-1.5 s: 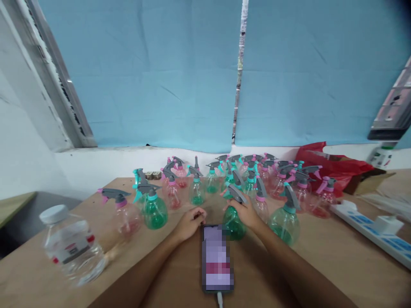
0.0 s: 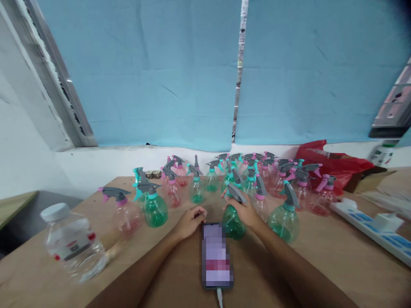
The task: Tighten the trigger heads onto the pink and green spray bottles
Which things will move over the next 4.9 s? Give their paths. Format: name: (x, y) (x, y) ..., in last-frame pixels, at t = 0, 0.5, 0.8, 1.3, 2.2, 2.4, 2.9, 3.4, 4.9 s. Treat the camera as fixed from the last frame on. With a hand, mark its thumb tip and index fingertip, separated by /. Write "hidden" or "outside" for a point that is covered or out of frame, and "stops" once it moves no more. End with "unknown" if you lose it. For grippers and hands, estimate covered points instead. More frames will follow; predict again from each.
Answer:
green spray bottle: (234, 216) (234, 217) (234, 217) (234, 217) (233, 214) (232, 213) (224, 203) (215, 193) (214, 193)
green spray bottle: (196, 188) (196, 188) (196, 188) (196, 188) (196, 188) (196, 188) (196, 188) (196, 189) (228, 206)
left hand: (207, 214)/(207, 218) (207, 214)/(207, 218) (207, 214)/(207, 218) (208, 214)/(207, 218) (207, 214)/(207, 218) (207, 214)/(207, 219) (204, 210)/(204, 213) (200, 198)/(189, 184) (198, 202)/(199, 203)
right hand: (226, 197)/(225, 195) (227, 197)/(223, 192) (227, 197)/(223, 192) (227, 195)/(224, 192) (229, 196)/(229, 188) (231, 201)/(234, 189) (222, 199)/(225, 185) (213, 186)/(217, 172) (222, 194)/(218, 188)

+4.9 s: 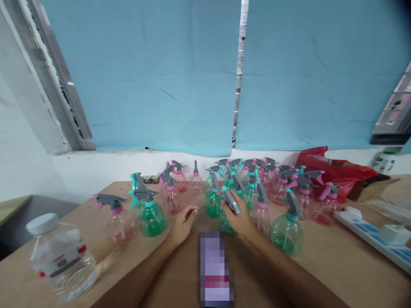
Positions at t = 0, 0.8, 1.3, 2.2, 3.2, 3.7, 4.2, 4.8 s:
green spray bottle: (229, 216) (233, 224) (232, 222) (232, 222) (232, 222) (233, 222) (233, 221) (197, 211)
left hand: (198, 210)/(199, 210) (199, 212)/(199, 217) (203, 216)/(202, 221) (203, 216)/(202, 221) (203, 216)/(203, 221) (204, 216)/(203, 221) (202, 215)/(204, 215) (204, 221)/(195, 198)
right hand: (222, 202)/(219, 196) (226, 205)/(223, 204) (226, 204)/(221, 201) (226, 207)/(222, 205) (227, 206)/(219, 201) (227, 207)/(222, 205) (227, 204)/(222, 196) (198, 203)/(201, 184)

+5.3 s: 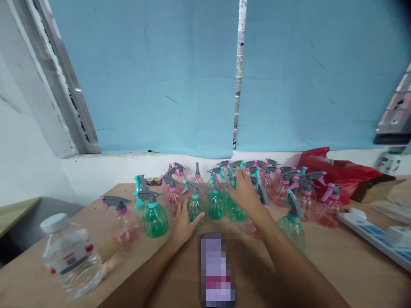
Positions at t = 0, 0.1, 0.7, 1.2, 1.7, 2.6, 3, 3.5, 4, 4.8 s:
green spray bottle: (237, 204) (237, 204) (235, 205) (232, 208) (232, 223) (233, 231) (233, 230) (223, 234) (225, 236) (221, 224)
smartphone with lit screen: (216, 269) (216, 269) (216, 269) (216, 269) (216, 269) (216, 269) (216, 269) (210, 275) (212, 283) (215, 287)
left hand: (201, 213)/(190, 196) (201, 214)/(190, 197) (199, 214)/(186, 197) (203, 222)/(197, 207) (205, 225)/(203, 211) (207, 224)/(208, 219) (210, 224)/(209, 236) (212, 226)/(211, 242) (210, 222)/(215, 235) (209, 220)/(209, 224)
right hand: (231, 182)/(234, 168) (229, 184)/(231, 169) (233, 187)/(234, 181) (229, 180)/(228, 173) (226, 200)/(226, 193) (225, 211)/(221, 209) (225, 210)/(219, 207) (216, 213)/(211, 207) (217, 216)/(214, 215) (214, 206)/(210, 205)

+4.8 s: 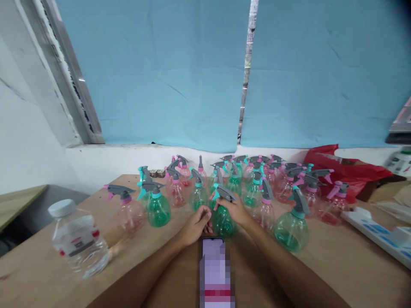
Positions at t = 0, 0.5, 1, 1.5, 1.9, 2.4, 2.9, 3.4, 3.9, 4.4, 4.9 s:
green spray bottle: (223, 216) (223, 216) (223, 216) (236, 210) (234, 204) (233, 205) (233, 204) (233, 205) (242, 193) stops
green spray bottle: (158, 207) (158, 207) (158, 207) (158, 207) (158, 207) (158, 207) (158, 207) (158, 207) (158, 207) (158, 205) (188, 210)
left hand: (211, 212)/(211, 216) (213, 213)/(212, 215) (213, 215)/(212, 215) (215, 217)/(214, 218) (214, 217)/(216, 222) (215, 218)/(216, 225) (221, 221)/(222, 228) (219, 223)/(219, 230) (191, 206)/(191, 199) (169, 207)/(153, 197) (193, 218)/(179, 200)
right hand: (216, 199)/(213, 197) (215, 199)/(209, 191) (216, 200)/(212, 196) (231, 196)/(225, 190) (232, 189)/(234, 180) (230, 188)/(234, 179) (230, 188)/(234, 179) (229, 188)/(234, 180) (230, 197)/(238, 179) (213, 217)/(205, 209) (213, 212)/(211, 199)

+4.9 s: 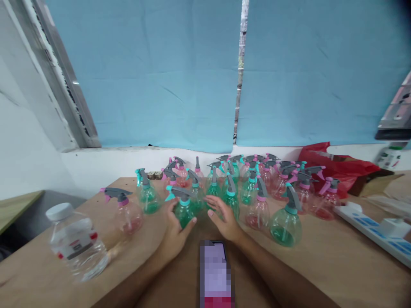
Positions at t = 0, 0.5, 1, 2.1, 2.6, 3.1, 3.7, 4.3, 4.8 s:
green spray bottle: (185, 211) (210, 208) (215, 212) (215, 212) stops
left hand: (191, 219)/(176, 202) (216, 218)/(204, 199) (222, 224)/(211, 199) (211, 212)/(210, 205) (207, 211)/(206, 217) stops
right hand: (210, 212)/(207, 199) (222, 203)/(219, 201) (207, 199)/(207, 197) (207, 197)/(202, 193) (212, 197)/(205, 193) (211, 196)/(210, 198) (210, 197)/(206, 193) stops

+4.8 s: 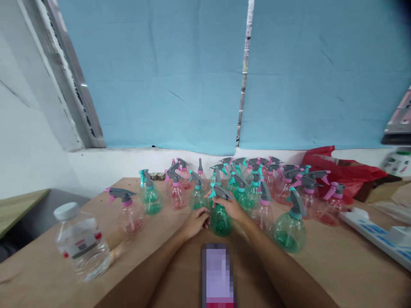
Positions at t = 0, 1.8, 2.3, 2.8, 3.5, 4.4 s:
green spray bottle: (221, 216) (195, 221) (188, 213) (178, 206) stops
pink spray bottle: (177, 192) hidden (165, 185) (195, 204) (212, 213) (223, 215)
right hand: (212, 197)/(207, 194) (193, 232)/(192, 208) (184, 221)/(193, 197) (207, 202)/(208, 202) (209, 202)/(205, 194) (217, 199)/(209, 194)

